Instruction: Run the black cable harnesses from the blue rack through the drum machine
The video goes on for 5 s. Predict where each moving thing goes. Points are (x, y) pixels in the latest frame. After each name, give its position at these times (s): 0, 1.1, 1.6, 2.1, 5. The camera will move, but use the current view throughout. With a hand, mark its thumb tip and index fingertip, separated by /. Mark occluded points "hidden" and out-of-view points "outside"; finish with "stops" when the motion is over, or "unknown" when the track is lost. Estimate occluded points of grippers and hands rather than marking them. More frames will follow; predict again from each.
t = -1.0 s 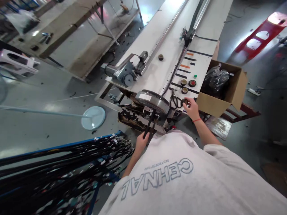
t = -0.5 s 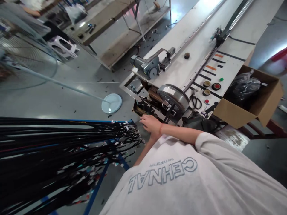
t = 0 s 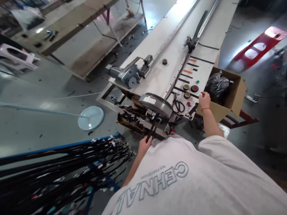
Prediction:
black cable harness: (151, 130) (146, 119) (145, 125) (149, 123) (148, 125)
left hand: (151, 137)/(152, 139) (144, 122)/(144, 126) (147, 127)/(147, 126) (150, 127)/(150, 131) (152, 129)/(151, 131)

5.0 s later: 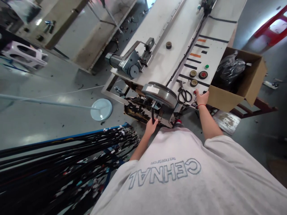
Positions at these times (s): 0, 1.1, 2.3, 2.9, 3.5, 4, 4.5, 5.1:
black cable harness: (153, 115) (151, 119) (152, 115) (148, 120) (153, 114) (151, 121) stops
left hand: (158, 120)/(157, 121) (152, 125)/(151, 129) (154, 119)/(154, 122) (149, 122)/(149, 127) (154, 117)/(154, 119) (149, 126)/(149, 130) (149, 126)/(148, 130) (151, 126)/(150, 131)

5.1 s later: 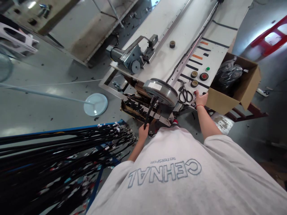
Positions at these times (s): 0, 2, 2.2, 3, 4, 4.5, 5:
black cable harness: (148, 118) (153, 109) (153, 109) (147, 122) (152, 116) (154, 113) (152, 110)

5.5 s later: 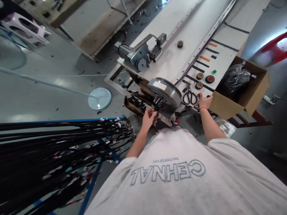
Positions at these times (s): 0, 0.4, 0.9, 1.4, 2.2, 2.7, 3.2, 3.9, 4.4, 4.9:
black cable harness: (155, 109) (151, 121) (153, 113) (153, 109) (155, 114) stops
left hand: (155, 114)/(153, 112) (151, 126)/(151, 128) (151, 117)/(153, 119) (152, 112)/(155, 117) (156, 119)/(155, 123) (157, 120)/(155, 123) (157, 119)/(156, 122) stops

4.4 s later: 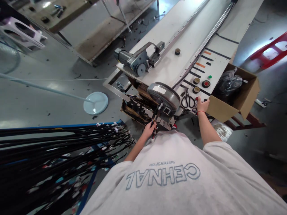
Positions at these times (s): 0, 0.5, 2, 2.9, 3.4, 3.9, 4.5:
black scissors: (187, 99) (187, 99) (187, 99) (187, 99) (187, 99) (187, 99) (188, 113)
black cable harness: (154, 118) (155, 118) (154, 115) (152, 116) (150, 112) (154, 114) (147, 108)
left hand: (156, 123)/(156, 126) (158, 122)/(157, 126) (155, 119)/(154, 118) (154, 111)/(155, 118) (156, 106)/(157, 109) (164, 110)/(158, 110) (149, 101)/(149, 103)
right hand: (199, 97)/(207, 99) (199, 97)/(207, 99) (198, 96)/(206, 98) (189, 85)/(191, 84) (160, 78)/(158, 81) unknown

